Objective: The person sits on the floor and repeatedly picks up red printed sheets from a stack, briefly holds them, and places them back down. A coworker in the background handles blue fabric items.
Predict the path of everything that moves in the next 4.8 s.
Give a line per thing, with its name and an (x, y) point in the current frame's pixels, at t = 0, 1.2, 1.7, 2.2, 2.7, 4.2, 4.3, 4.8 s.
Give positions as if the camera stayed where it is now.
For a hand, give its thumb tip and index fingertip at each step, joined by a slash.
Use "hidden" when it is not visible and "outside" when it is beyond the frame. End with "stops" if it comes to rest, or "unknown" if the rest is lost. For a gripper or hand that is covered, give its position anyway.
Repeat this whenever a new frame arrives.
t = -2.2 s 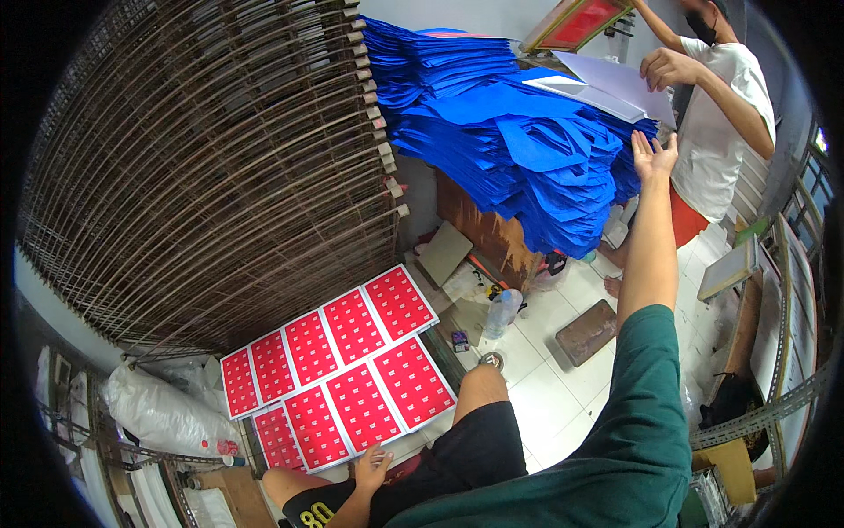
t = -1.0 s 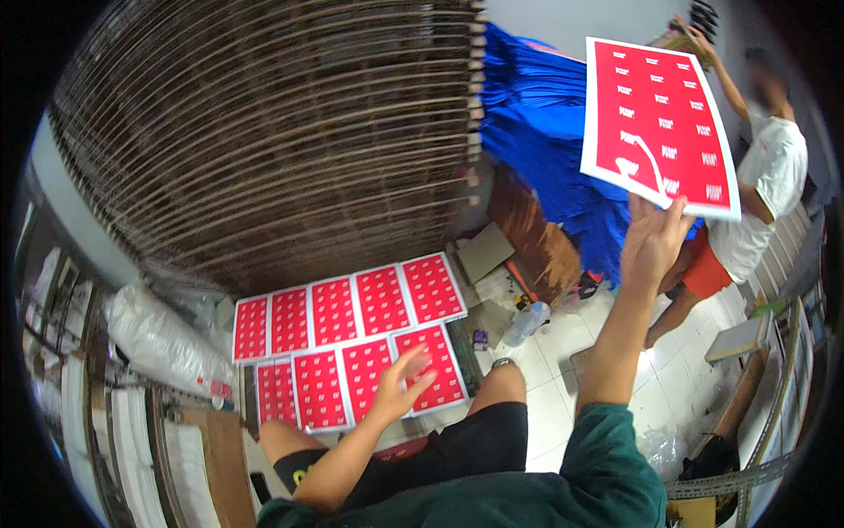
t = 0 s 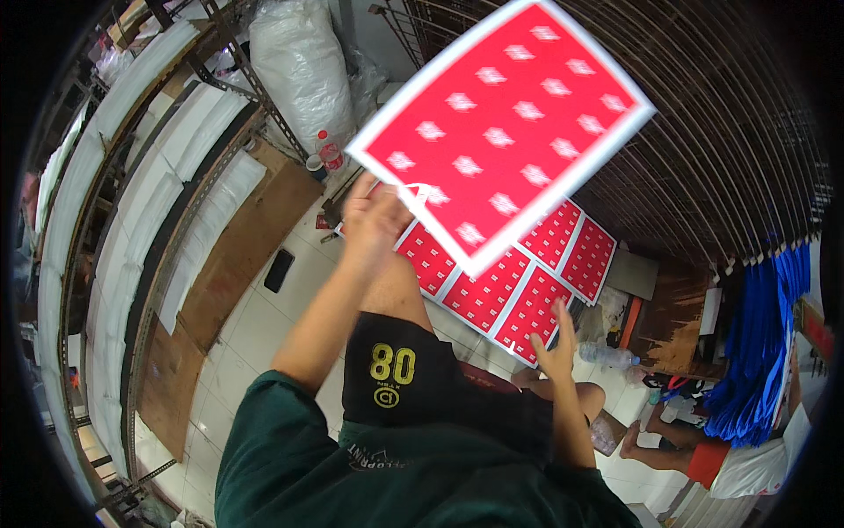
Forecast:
red printed sheet with white border: (498, 132) (383, 207) (383, 209) (389, 203) stops
hinged wire drying rack shelf: hidden hidden hidden hidden hidden (475, 243) (482, 242) (500, 236)
left hand: (394, 186)/(394, 167) (348, 241)/(345, 235) (349, 240)/(346, 234) (339, 245)/(331, 242) (527, 127)/(530, 124) (430, 281)/(426, 289) (442, 280)/(429, 284) (501, 272)/(494, 271)
right hand: (533, 335)/(561, 303) (528, 365)/(532, 362) (531, 363)/(537, 366) (532, 357)/(537, 360) (549, 363)/(550, 365) (611, 370)/(611, 365) (654, 372)/(657, 366) (766, 456)/(763, 448)

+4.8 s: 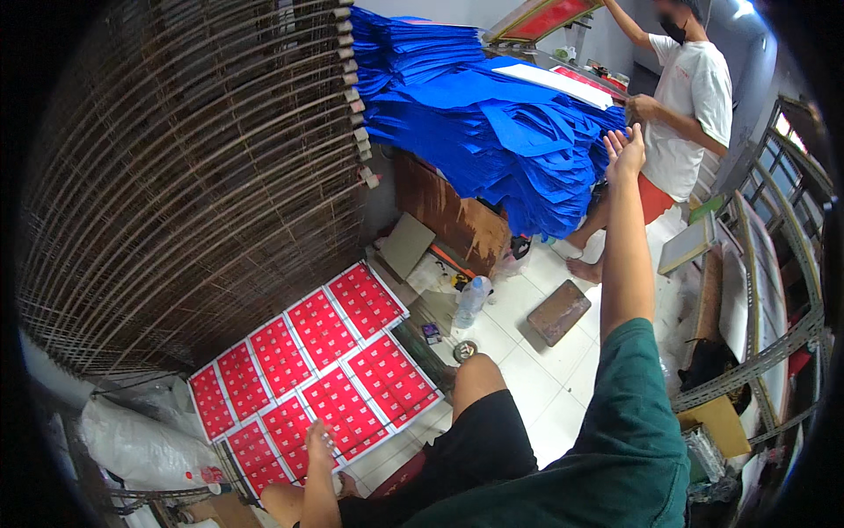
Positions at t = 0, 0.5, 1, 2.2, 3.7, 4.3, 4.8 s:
red printed sheet with white border: (587, 82) (587, 82) (587, 82) (466, 160) (360, 290) (363, 295) (365, 296)
left hand: (317, 421)/(320, 422) (387, 464)/(376, 458) (383, 467)/(372, 461) (403, 471)/(387, 458) (296, 492)/(277, 485) stops
right hand: (638, 125)/(627, 128) (633, 123)/(619, 129) (647, 127)/(620, 128) (602, 221)/(594, 183) (383, 312)/(399, 304) (390, 316)/(405, 315) (392, 318)/(407, 320)

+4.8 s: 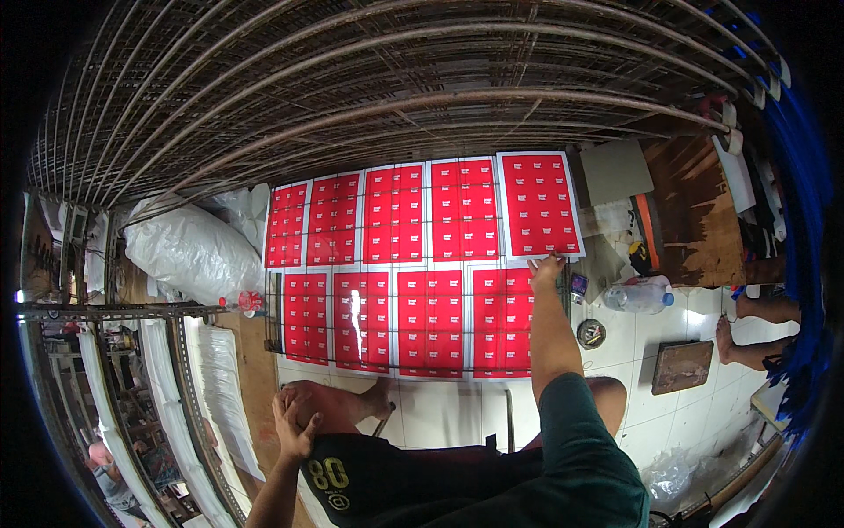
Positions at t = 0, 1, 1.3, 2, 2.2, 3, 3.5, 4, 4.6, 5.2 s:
left hand: (323, 419)/(307, 399) (322, 418)/(308, 399) (321, 417)/(307, 398) (319, 415)/(307, 396) (321, 416)/(308, 395) (333, 408)/(314, 390) (421, 434)/(413, 402) (414, 424)/(405, 395) (416, 423)/(406, 394) (512, 517)/(514, 469)
right hand: (552, 248)/(564, 257) (562, 257)/(563, 255) (556, 255)/(562, 256) (530, 275)/(542, 269) (498, 294)/(511, 275) unknown

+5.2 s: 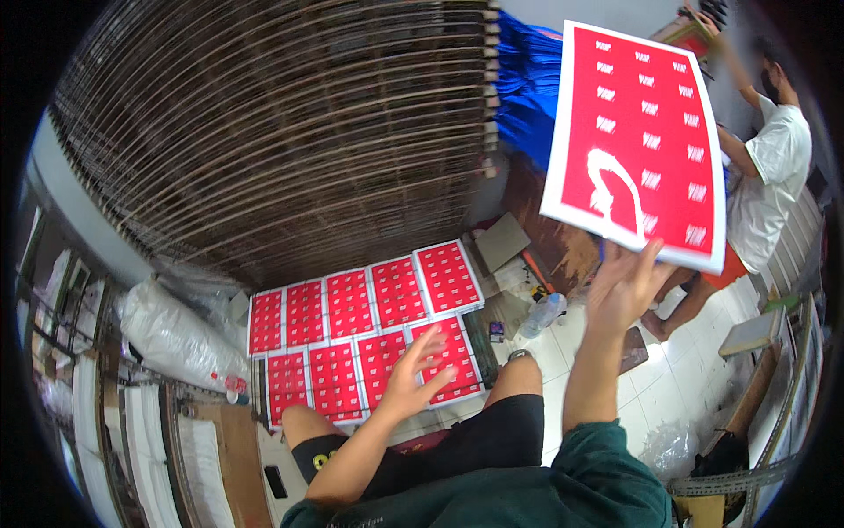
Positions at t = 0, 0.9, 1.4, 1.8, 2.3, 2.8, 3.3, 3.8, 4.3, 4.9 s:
red printed sheet with white border: (640, 139) (383, 327) (386, 303) (392, 289) stops
left hand: (453, 374)/(435, 329) (364, 404)/(359, 391) (382, 345)/(370, 335) (392, 325)/(379, 321) (397, 326)/(389, 323) (399, 327)/(388, 323) (400, 327)/(391, 323) (400, 329)/(391, 327) (401, 329)/(391, 328) (412, 367)/(403, 361)
right hand: (662, 241)/(682, 221) (476, 398)/(477, 373) (511, 362)/(519, 354) stops

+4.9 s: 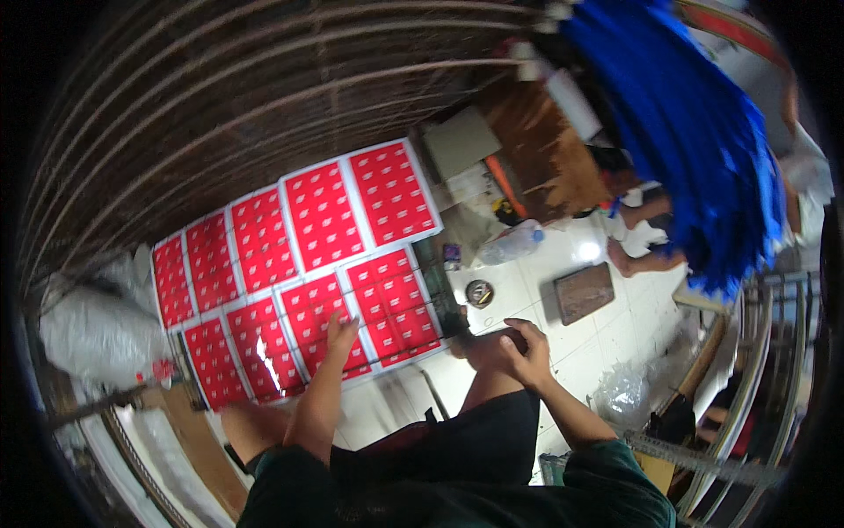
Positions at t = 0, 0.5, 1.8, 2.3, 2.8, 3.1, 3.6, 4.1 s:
red printed sheet with white border: hidden hidden (752, 121) hidden hidden hidden (328, 385) (222, 319)
left hand: (353, 322)/(340, 312) (336, 368)/(322, 343) (365, 425)/(345, 403) (379, 427)/(358, 402) (542, 519)/(534, 491) outside (299, 486)/(275, 463) (226, 384)/(214, 371)
right hand: (502, 342)/(508, 326) (740, 293)/(767, 279) (790, 187)/(776, 163) (803, 198)/(811, 195) (730, 471)/(764, 412) (589, 526)/(656, 473) (410, 452)/(412, 428) (486, 350)/(496, 331)

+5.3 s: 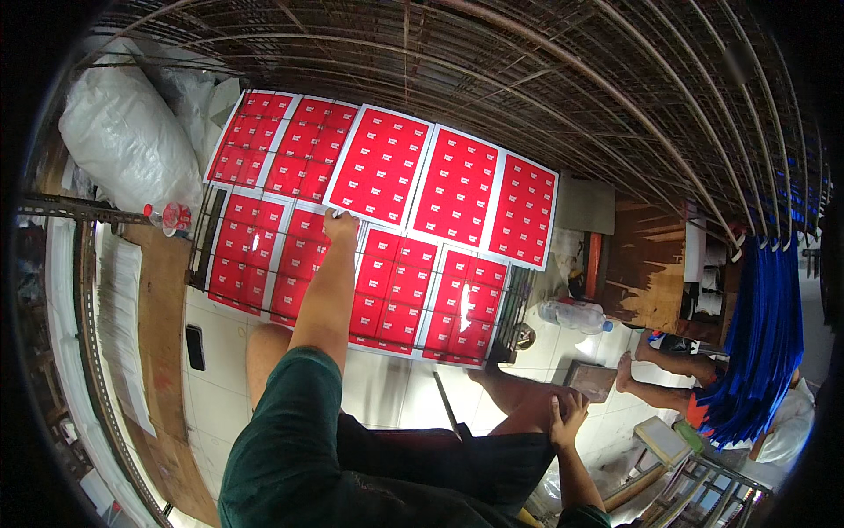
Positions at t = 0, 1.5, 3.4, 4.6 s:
left hand: (347, 213)/(338, 206) (355, 224)/(343, 206) (417, 433)/(411, 406) (397, 421)/(393, 392)
right hand: (553, 400)/(560, 395) (552, 398)/(561, 394) (734, 449)/(742, 443) (787, 407)/(787, 386)

